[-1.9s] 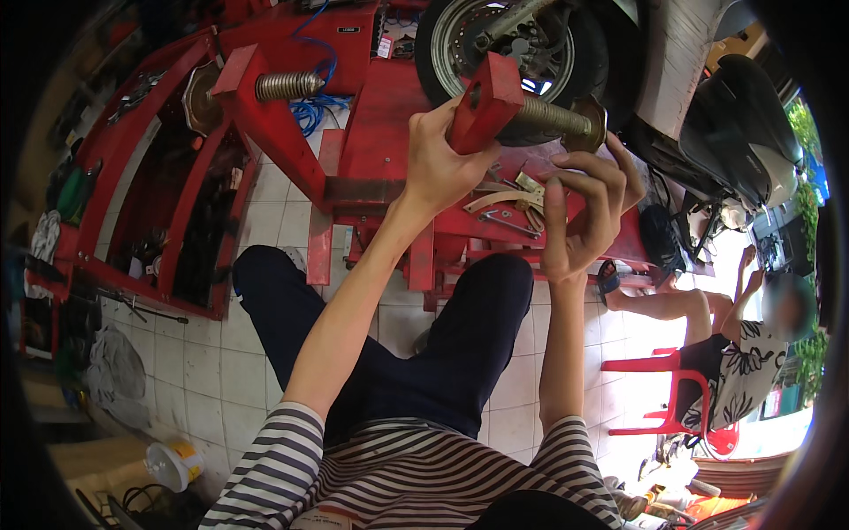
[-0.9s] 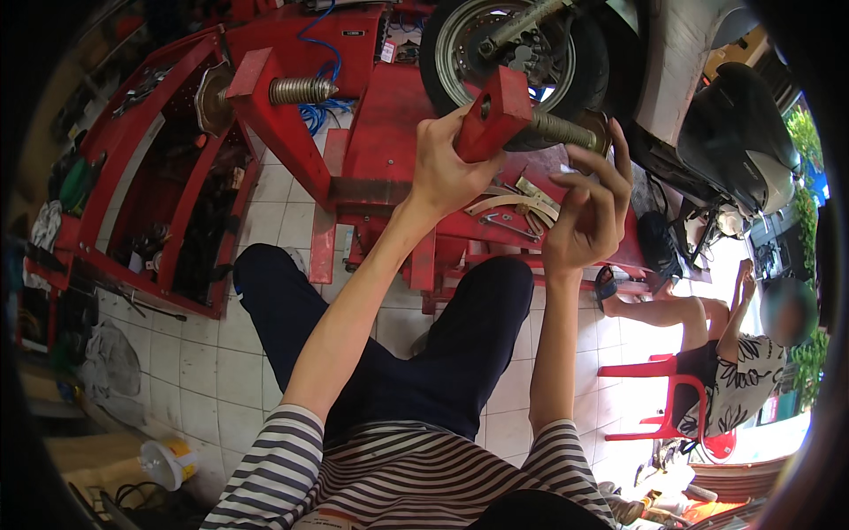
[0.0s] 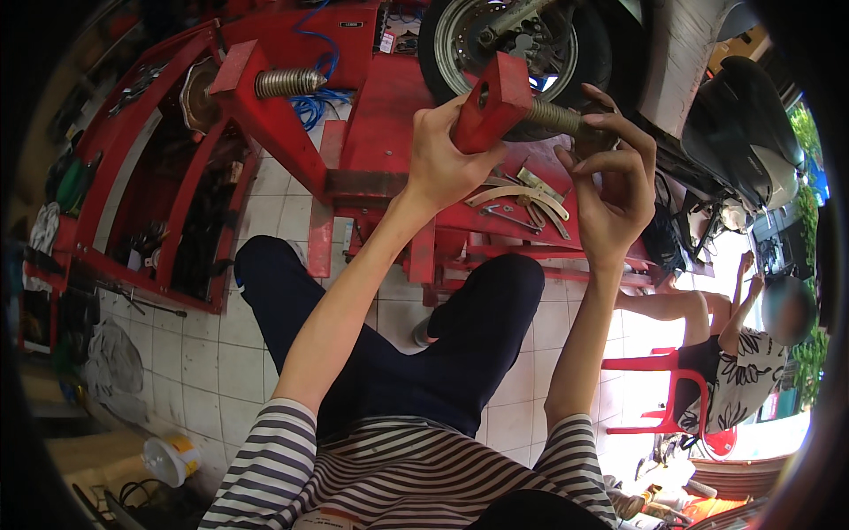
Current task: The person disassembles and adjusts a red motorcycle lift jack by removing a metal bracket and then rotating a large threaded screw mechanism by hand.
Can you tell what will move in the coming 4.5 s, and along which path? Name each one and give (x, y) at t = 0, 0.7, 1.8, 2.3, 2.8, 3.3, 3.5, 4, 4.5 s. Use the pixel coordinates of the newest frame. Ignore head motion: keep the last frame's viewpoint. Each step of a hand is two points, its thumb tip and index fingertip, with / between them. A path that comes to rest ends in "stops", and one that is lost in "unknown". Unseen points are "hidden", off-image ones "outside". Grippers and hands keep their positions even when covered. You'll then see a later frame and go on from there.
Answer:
large threaded screw with disc knob: (565, 122) (578, 132) (581, 140) (584, 149) (582, 149) (575, 142) (575, 143) (567, 137) (567, 137)
left hand: (501, 145)/(489, 131) (508, 152)/(501, 110) (510, 156)/(502, 111) (501, 156)/(501, 131) (501, 160)/(501, 135) (499, 163)/(494, 116) (500, 161)/(495, 120) (490, 155)/(486, 130) (488, 153)/(483, 133)
right hand: (572, 151)/(584, 143) (551, 159)/(598, 93) (597, 153)/(602, 96) (571, 185)/(609, 119) (578, 187)/(602, 111) (614, 161)/(600, 110) (592, 171)/(617, 101) (578, 167)/(591, 111) (590, 173)/(608, 111)

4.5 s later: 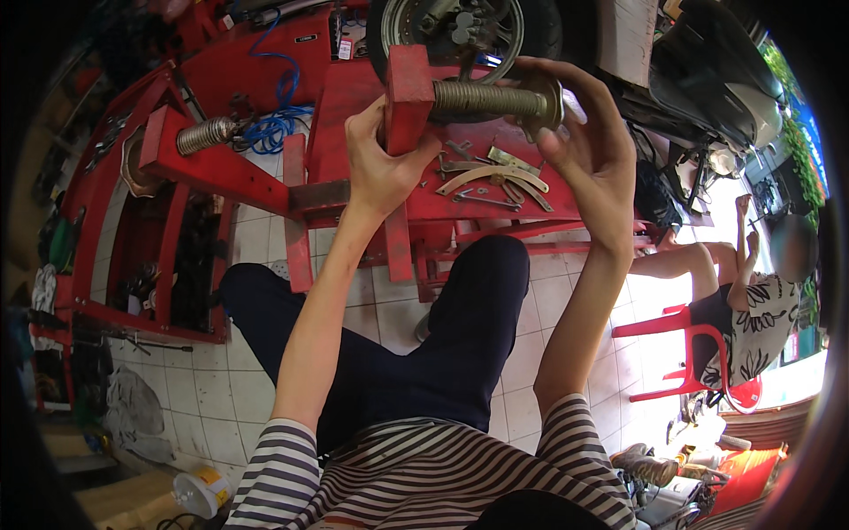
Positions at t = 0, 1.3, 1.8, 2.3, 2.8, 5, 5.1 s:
red metal two-post stand: (333, 197) (322, 200) (317, 204) (318, 201) (318, 198) (351, 176) (334, 185)
large threaded screw with disc knob: (499, 101) (505, 107) (515, 115) (520, 136) (482, 147) (432, 189) (432, 189)
left hand: (431, 137)/(423, 118) (434, 143)/(429, 113) (444, 144)/(438, 123) (445, 140)/(438, 115) (445, 126)/(434, 88) (368, 152)/(319, 121) (306, 148)/(233, 138)
right hand: (531, 132)/(540, 63) (518, 141)/(537, 62) (553, 134)/(524, 82) (505, 144)/(557, 146) (465, 158)/(491, 155) (367, 40)/(378, 43) (377, 40)/(388, 45)

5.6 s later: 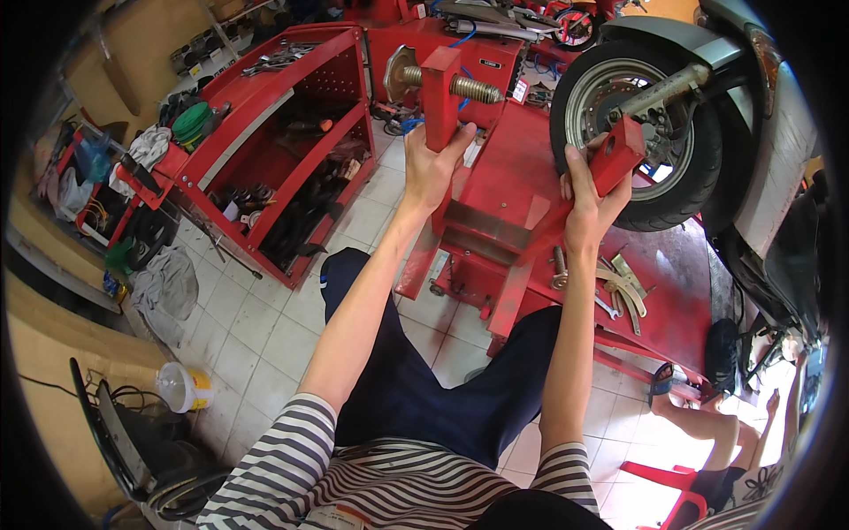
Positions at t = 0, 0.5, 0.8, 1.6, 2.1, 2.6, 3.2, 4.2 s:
red metal two-post stand: (486, 228) (485, 225) (482, 228) (490, 235) (513, 242) (509, 245) (506, 254) (513, 257)
large threaded screw with disc knob: (454, 85) (454, 85) (454, 85) (454, 85) (454, 85) (449, 108) (441, 117) (448, 112)
left hand: (472, 127)/(463, 151) (474, 123)/(466, 133) (466, 130)/(462, 146) (501, 160)/(490, 144) (413, 157)/(389, 85) (400, 84)/(436, 86) (400, 123)/(419, 83) (409, 113)/(431, 85)
right hand: (571, 146)/(589, 143) (571, 145)/(593, 134) (566, 164)/(592, 148) (502, 175)/(592, 134) (437, 140)/(448, 133) stops

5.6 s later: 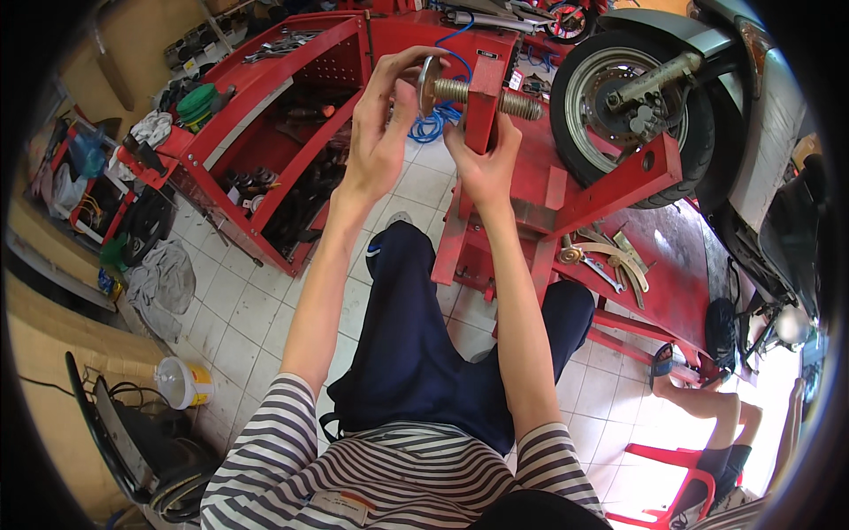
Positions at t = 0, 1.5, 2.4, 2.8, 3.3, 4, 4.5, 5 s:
left hand: (416, 79)/(438, 55) (415, 103)/(427, 57) (427, 115)/(414, 61) (424, 77)/(437, 58) (410, 130)/(417, 79) (402, 101)/(413, 63) (414, 109)/(414, 55) (428, 135)/(423, 64)

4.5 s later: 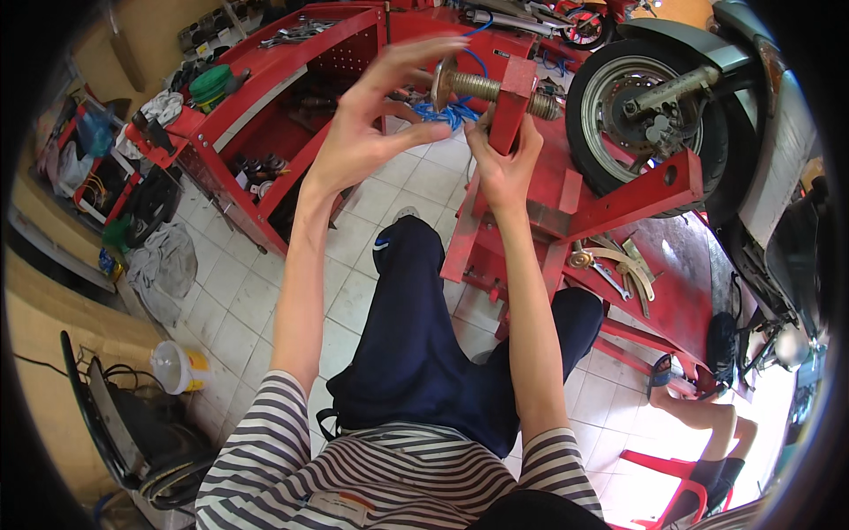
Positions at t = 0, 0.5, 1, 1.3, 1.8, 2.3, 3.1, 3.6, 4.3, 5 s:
red metal two-post stand: (539, 220) (541, 222) (540, 222) (537, 219) (539, 223) (541, 220) (543, 182) (544, 171) (551, 187) (549, 179)
large threaded screw with disc knob: (487, 89) (485, 96) (482, 95) (477, 95) (473, 101) (480, 91) (488, 81) (503, 51) (506, 48) (509, 46)
left hand: (444, 99)/(446, 44) (456, 125)/(456, 54) (427, 100)/(440, 75) (427, 95)/(441, 58) (416, 108)/(434, 70) (430, 93)/(440, 58) (442, 47)/(449, 28) (454, 42)/(462, 23) (476, 48)/outside (440, 32)/(457, 39)
right hand: (467, 125)/(484, 118) (470, 128)/(485, 121) (467, 130)/(482, 125) (465, 128)/(480, 123) (463, 131)/(479, 128) (469, 128)/(483, 127) (465, 139)/(484, 114) (482, 102)/(501, 95) (482, 97)/(502, 81) (485, 94)/(504, 81)

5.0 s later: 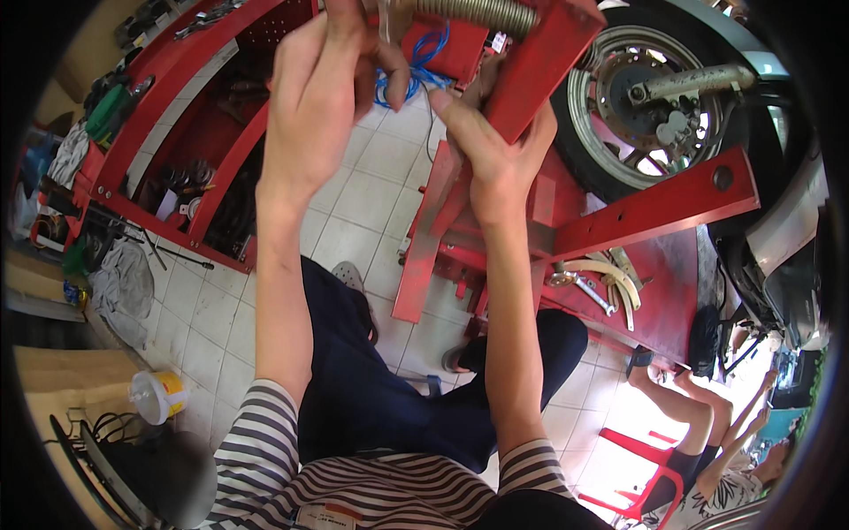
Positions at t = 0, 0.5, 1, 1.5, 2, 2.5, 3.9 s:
large threaded screw with disc knob: (480, 9) (478, 10) (471, 16) (465, 12) (457, 7) hidden (469, 12)
left hand: outside/(384, 1) (423, 6)/outside (388, 11)/outside (395, 20)/outside (393, 26)/outside (394, 28)/outside (358, 6)/outside
right hand: (433, 96)/(467, 66) (436, 103)/(466, 87) (437, 101)/(474, 89) (436, 106)/(476, 88) (431, 100)/(463, 66) (436, 94)/(466, 54) (433, 101)/(474, 88)

